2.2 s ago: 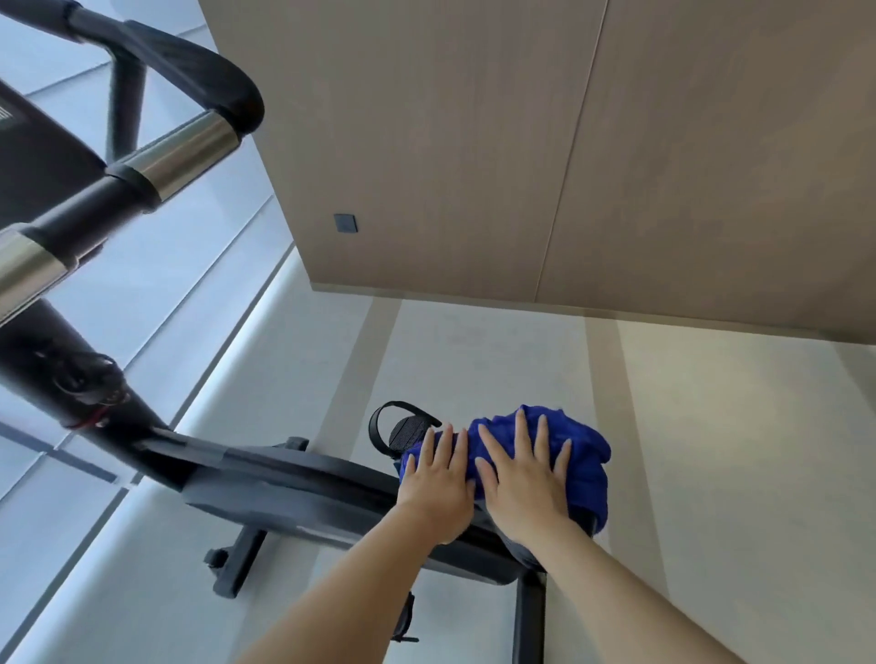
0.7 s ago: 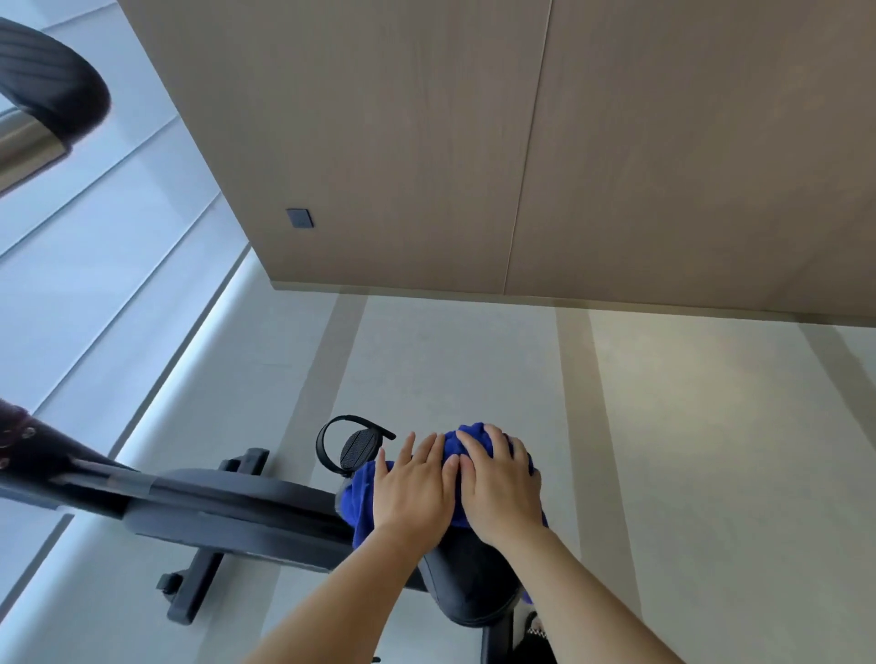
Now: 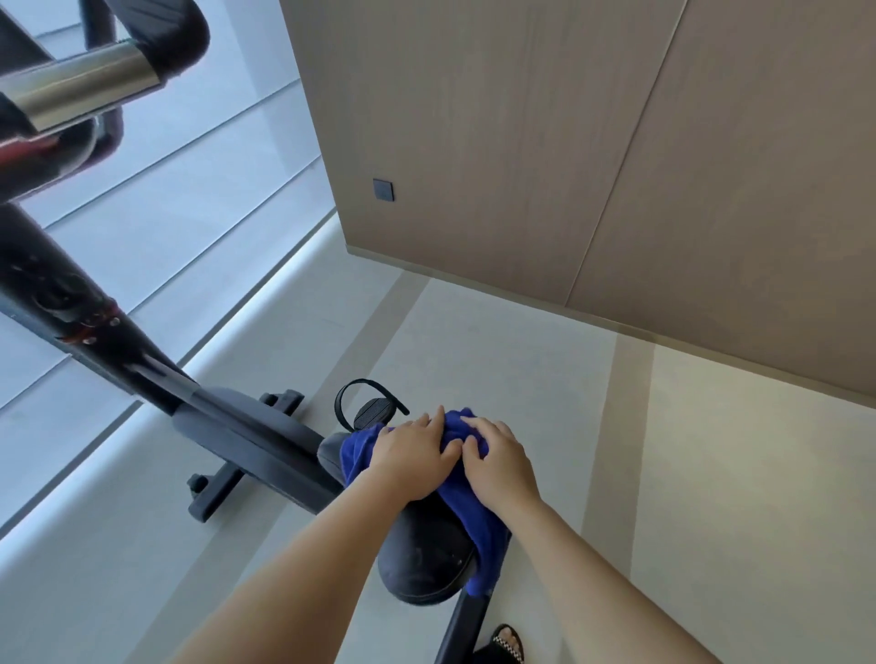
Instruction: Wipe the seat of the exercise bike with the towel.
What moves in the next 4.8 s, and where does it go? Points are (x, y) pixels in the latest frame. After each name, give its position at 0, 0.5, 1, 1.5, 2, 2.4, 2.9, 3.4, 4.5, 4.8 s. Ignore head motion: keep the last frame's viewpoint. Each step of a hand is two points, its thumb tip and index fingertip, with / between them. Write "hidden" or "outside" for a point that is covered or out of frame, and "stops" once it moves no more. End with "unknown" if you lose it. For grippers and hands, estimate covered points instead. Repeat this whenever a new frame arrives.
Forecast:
blue towel: (452, 486) (412, 587) (411, 554) (434, 511) (436, 509) (415, 527) (388, 518) (394, 515) (436, 514) (434, 516)
left hand: (455, 436)/(439, 402) (424, 568)/(434, 501) (440, 516)/(441, 464) (461, 430)/(457, 395) (451, 469)/(440, 415) (384, 532)/(413, 488) (344, 497)/(363, 440) (358, 484)/(377, 419) (448, 403)/(441, 426) (452, 431)/(451, 415)
right hand: (470, 436)/(459, 421) (436, 571)/(440, 520) (453, 512)/(465, 472) (474, 428)/(470, 409) (459, 453)/(481, 408) (396, 552)/(421, 488) (340, 509)/(382, 444) (328, 474)/(387, 437) (453, 423)/(463, 428) (461, 445)/(474, 423)

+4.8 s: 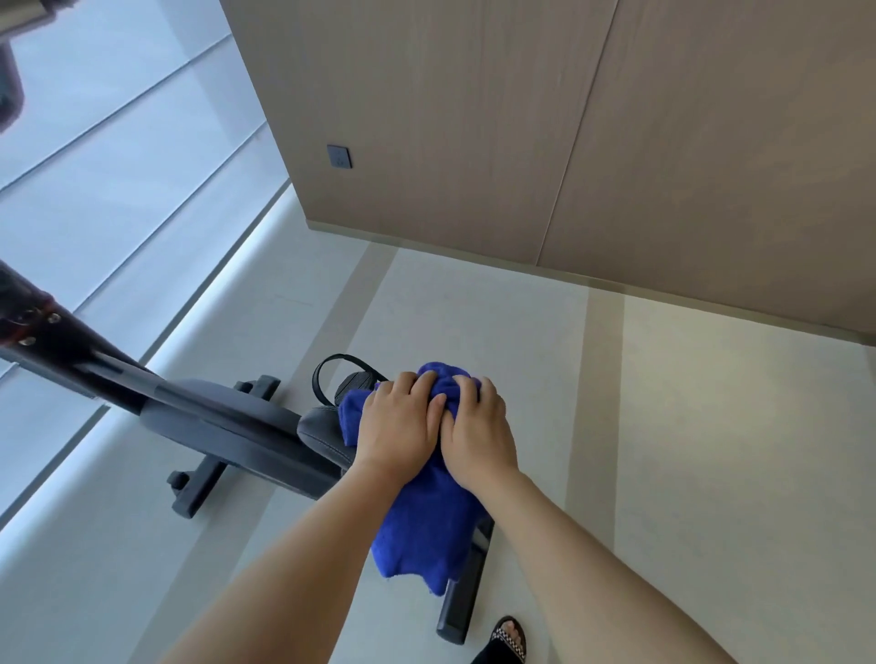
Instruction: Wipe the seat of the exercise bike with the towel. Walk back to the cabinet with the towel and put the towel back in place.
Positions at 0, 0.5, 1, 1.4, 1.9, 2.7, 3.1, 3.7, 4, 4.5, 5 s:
blue towel: (424, 479) (410, 481) (404, 513) (435, 533) outside hidden hidden hidden hidden hidden hidden
left hand: (435, 392)/(432, 377) (410, 511)/(417, 443) (396, 552)/(413, 472) (428, 544)/(452, 510) outside unknown
right hand: (445, 406)/(457, 383) (419, 505)/(439, 455) (412, 559)/(430, 494) (474, 548)/(464, 527) outside unknown

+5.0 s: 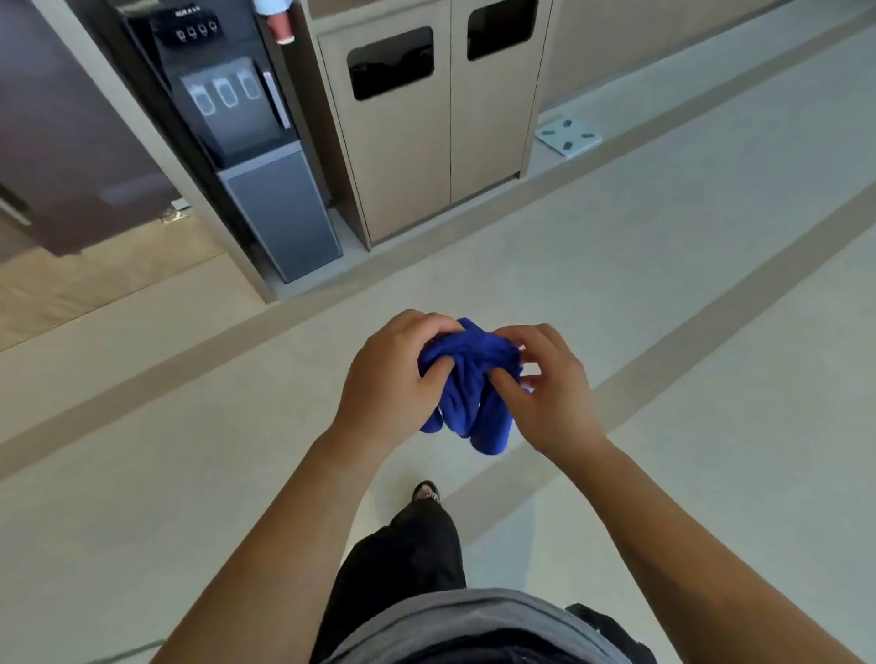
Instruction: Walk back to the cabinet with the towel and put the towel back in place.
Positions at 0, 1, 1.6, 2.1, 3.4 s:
blue towel: (469, 379) outside outside outside outside
left hand: (438, 356)/(460, 330) outside outside outside outside
right hand: (494, 372)/(486, 344) outside outside outside outside

